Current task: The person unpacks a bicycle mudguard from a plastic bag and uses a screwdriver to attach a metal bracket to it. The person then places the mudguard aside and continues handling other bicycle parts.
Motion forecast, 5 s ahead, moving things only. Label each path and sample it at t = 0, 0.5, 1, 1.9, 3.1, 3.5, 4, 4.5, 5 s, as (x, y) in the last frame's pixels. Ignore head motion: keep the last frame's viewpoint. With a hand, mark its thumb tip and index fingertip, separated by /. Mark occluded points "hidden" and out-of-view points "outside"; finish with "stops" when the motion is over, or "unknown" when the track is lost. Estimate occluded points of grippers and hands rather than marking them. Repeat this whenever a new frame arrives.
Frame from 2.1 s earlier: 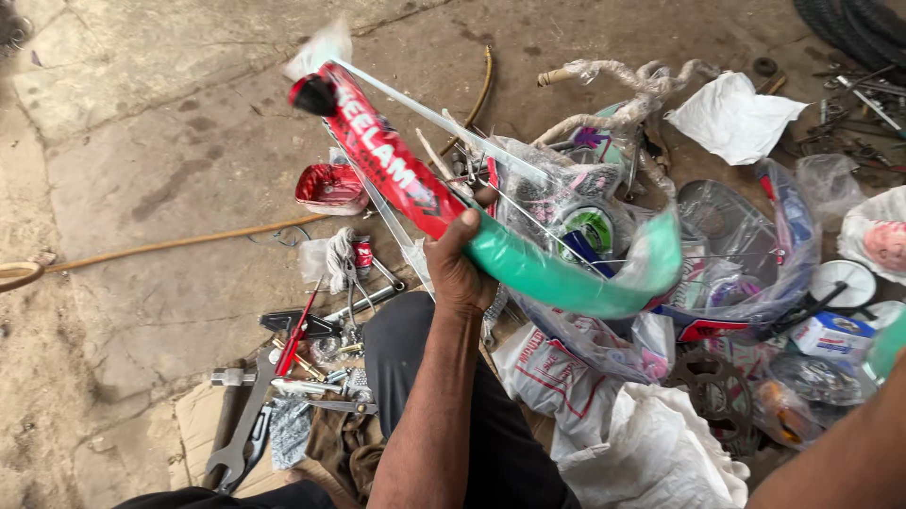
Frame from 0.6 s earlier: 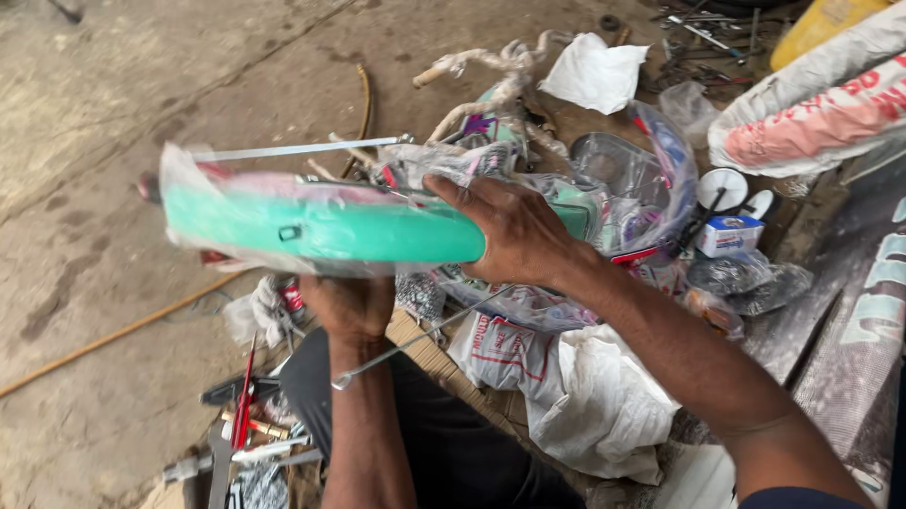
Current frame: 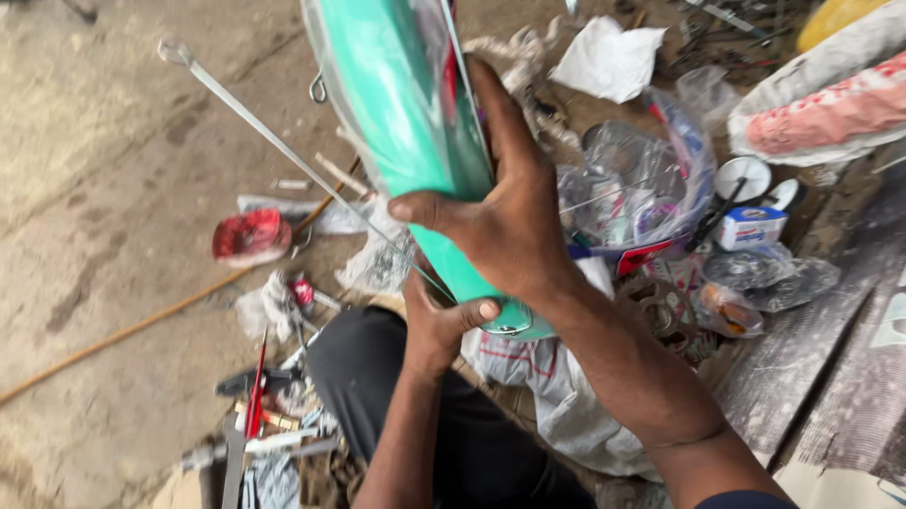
green mudguard with red label: (425, 163) (431, 200) (680, 86) hidden (706, 145) stops
green mudguard with red label: (403, 134) (403, 173) outside hidden (791, 132) stops
blue mudguard with red label: (697, 191) (697, 191) (697, 191) (697, 191) (691, 199) (705, 184) (717, 135) (679, 146) (340, 247)
blue mudguard with red label: (447, 262) (447, 262) (447, 262) (447, 262) (447, 262) (447, 262) (447, 262) (447, 262) (488, 275)
left hand: (490, 305)/(466, 239) (490, 286)/(474, 252) (666, 275)/(651, 240) (607, 290)/(598, 261) (578, 344)/(575, 329) (551, 243)/(538, 226) (483, 209)/(456, 192) (495, 236)/(495, 221) (313, 240)/(312, 216)
right hand: (399, 211)/(471, 73) (503, 258)/(519, 215) (565, 307)/(672, 259) unknown

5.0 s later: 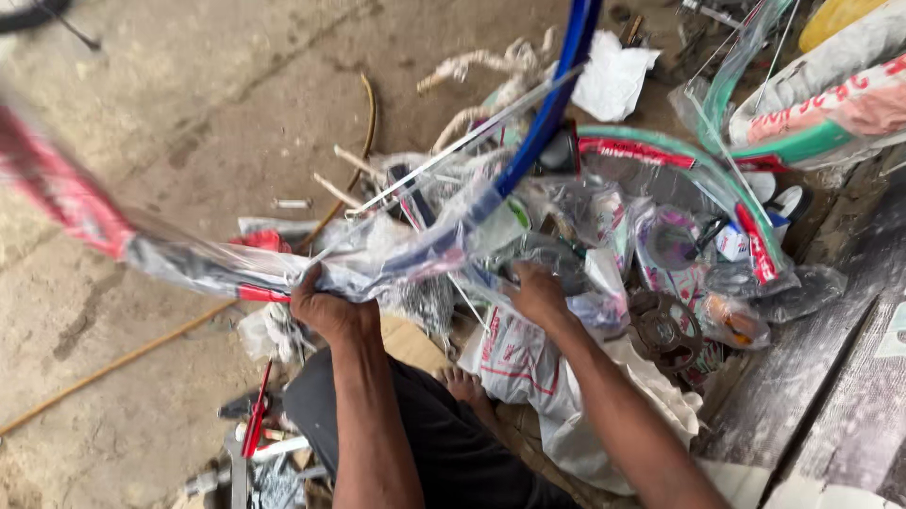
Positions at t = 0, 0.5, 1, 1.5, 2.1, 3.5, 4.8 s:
blue mudguard with red label: (333, 276) (235, 274) (227, 263) (491, 136) (427, 169) hidden (668, 184)
blue mudguard with red label: (488, 290) (514, 281) (646, 192) (621, 52) (453, 146) hidden hidden
left hand: (311, 262)/(310, 238) (191, 269)/(179, 262) (202, 251)/(181, 244) (524, 198)/(524, 204) (466, 218)/(466, 202) (557, 207)/(543, 204) (644, 291)/(634, 285)
right hand: (504, 281)/(504, 266) (553, 295)/(547, 280) (631, 216)/(654, 206) (659, 188)/(648, 165) (516, 281)/(520, 251) unknown

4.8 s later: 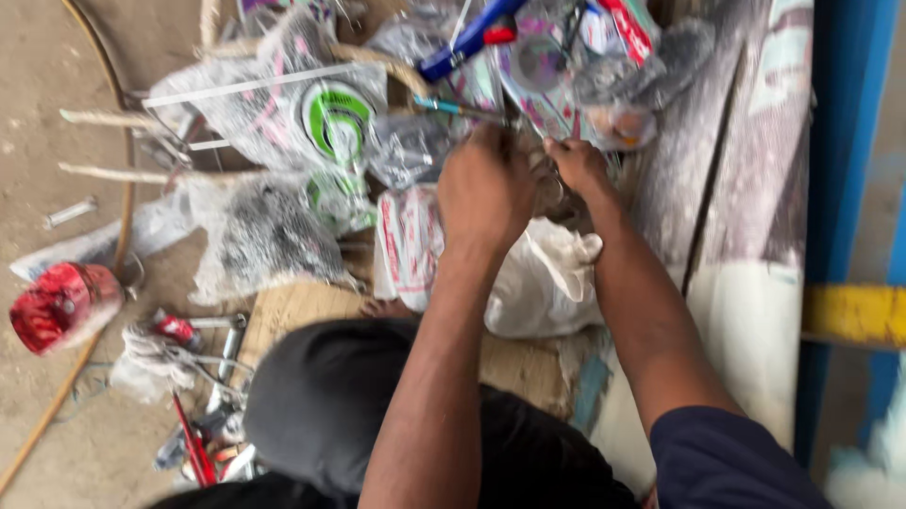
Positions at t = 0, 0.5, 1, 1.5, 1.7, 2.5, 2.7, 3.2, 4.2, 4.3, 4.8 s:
floral chain guard: (474, 85) (474, 85) (474, 85) (474, 85) (474, 85) (466, 98) (466, 91) (538, 39) outside outside outside
large clear plastic bag: (474, 85) (474, 85) (474, 85) (474, 85) (474, 85) (474, 103) (476, 97) (560, 29) outside outside outside
wrapped bicycle fork with teal stem: (347, 64) (347, 64) (347, 64) (360, 63) (360, 42) (357, 57) stops
wrapped floral chain guard panel: (545, 85) (556, 104) (556, 81) (529, 92) stops
left hand: (518, 142)/(507, 139) (431, 135)/(428, 136) (400, 163)/(399, 166) (397, 148)/(398, 153) (396, 143)/(398, 147) (390, 135)/(391, 142) (379, 137)/(382, 144) (380, 127)/(382, 133) outside outside outside
right hand: (541, 137)/(551, 148) (572, 174)/(574, 174) (519, 133)/(518, 96) (488, 149)/(495, 133) (488, 93)/(496, 67) (483, 134)/(498, 131) (497, 121)/(512, 104) (601, 67)/(608, 11) (103, 361)/(99, 339) (92, 362)/(104, 355) (97, 376)/(82, 364)

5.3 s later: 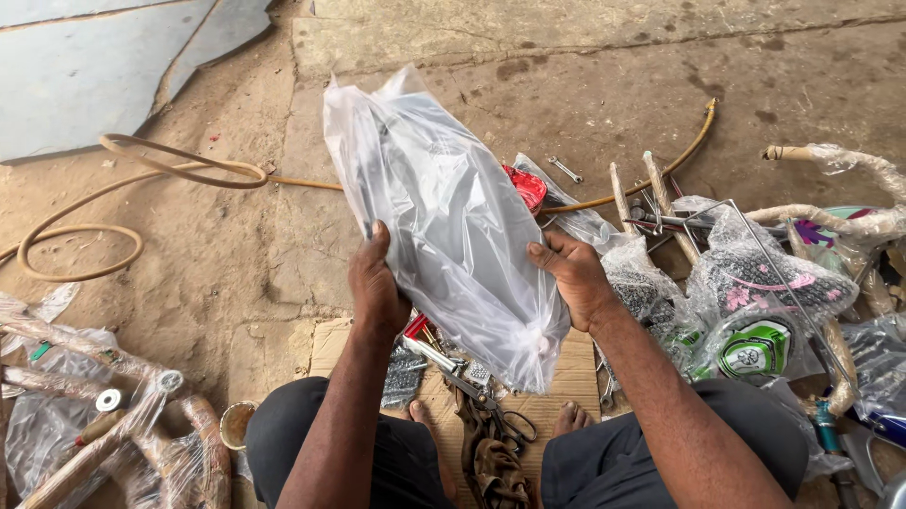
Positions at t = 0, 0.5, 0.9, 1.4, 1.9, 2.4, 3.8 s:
floral chain guard: (446, 233) (481, 184) (485, 210) (480, 286) (481, 281) (499, 321) (517, 313)
large clear plastic bag: (442, 226) (474, 180) (479, 207) (477, 273) (474, 268) (496, 273) (514, 292)
left hand: (379, 227)/(397, 225) (490, 318)/(492, 296) (501, 310)/(496, 308) (477, 270)/(475, 273) (467, 285)/(454, 265) (480, 285)/(487, 266) (515, 251)/(509, 238)
right hand: (529, 249)/(522, 249) (550, 234)/(540, 234) (547, 237)/(534, 238) (505, 288)/(498, 265) (497, 287)/(497, 278) (503, 276)/(510, 265) (535, 262)/(528, 252)

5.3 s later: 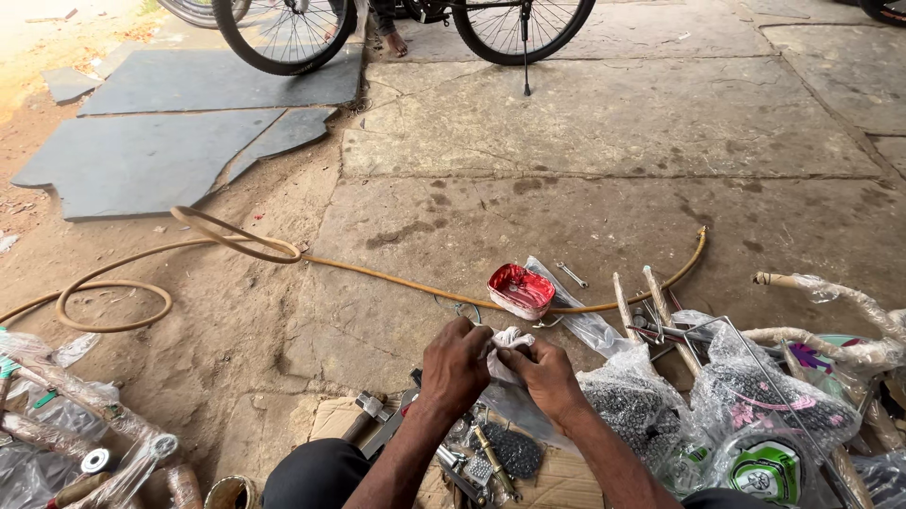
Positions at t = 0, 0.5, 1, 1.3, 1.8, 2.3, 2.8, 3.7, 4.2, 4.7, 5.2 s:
floral chain guard: (512, 396) (523, 391) (505, 383) (506, 395) (490, 371) (503, 364) (498, 374) (531, 385) (533, 383) (546, 316) (514, 312)
large clear plastic bag: (510, 375) (521, 371) (507, 368) (507, 375) (487, 363) (502, 356) (494, 362) (527, 386) (531, 401) (504, 332) (465, 250)
left hand: (488, 343)/(490, 338) (510, 361)/(507, 356) (474, 327)/(470, 332) (500, 343)/(497, 331) (438, 312)/(441, 306) (481, 322)/(476, 316) (461, 325)/(467, 317) (498, 334)/(492, 331) (491, 336)/(485, 320) (431, 306)/(411, 308) (372, 245)/(387, 234)
right hand: (506, 356)/(508, 354) (526, 355)/(528, 345) (522, 354)/(522, 345) (503, 367)/(506, 357) (516, 344)/(512, 339) (522, 329)/(523, 316) (512, 350)/(510, 339) (543, 351)/(560, 334) (544, 354)/(557, 344) (622, 303)/(621, 299) (629, 356)/(614, 328)

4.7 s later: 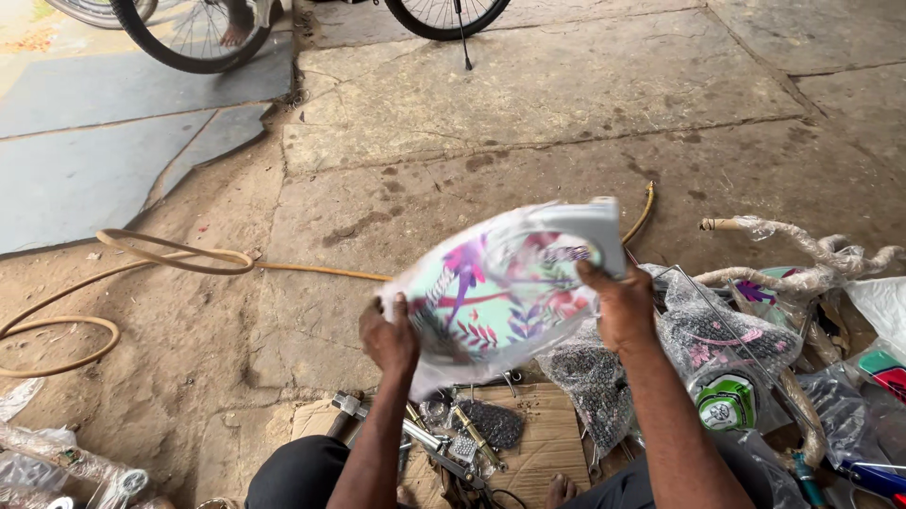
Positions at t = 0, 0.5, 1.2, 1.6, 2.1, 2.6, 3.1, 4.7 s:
floral chain guard: (510, 290) (478, 291) (488, 345) (434, 304) (449, 345) stops
large clear plastic bag: (474, 311) (423, 236) (186, 285) (203, 314) stops
small clear packet of hardware: (462, 448) (462, 448) (462, 448) (462, 448) (449, 391) (436, 333) (423, 272) (413, 256)
left hand: (396, 297)/(377, 301) (320, 243)/(336, 230) (4, 325)/(27, 312) (238, 268)/(151, 267) (349, 263)/(334, 262) (365, 281)/(354, 278) (420, 295)/(402, 255) (408, 258)/(404, 240)
right hand: (579, 267)/(579, 263) (594, 317)/(577, 292) (566, 356)/(557, 350) (525, 326)/(505, 317) (379, 395)/(379, 410) (385, 315)/(376, 313) (438, 284)/(435, 271) (477, 436)/(483, 438)

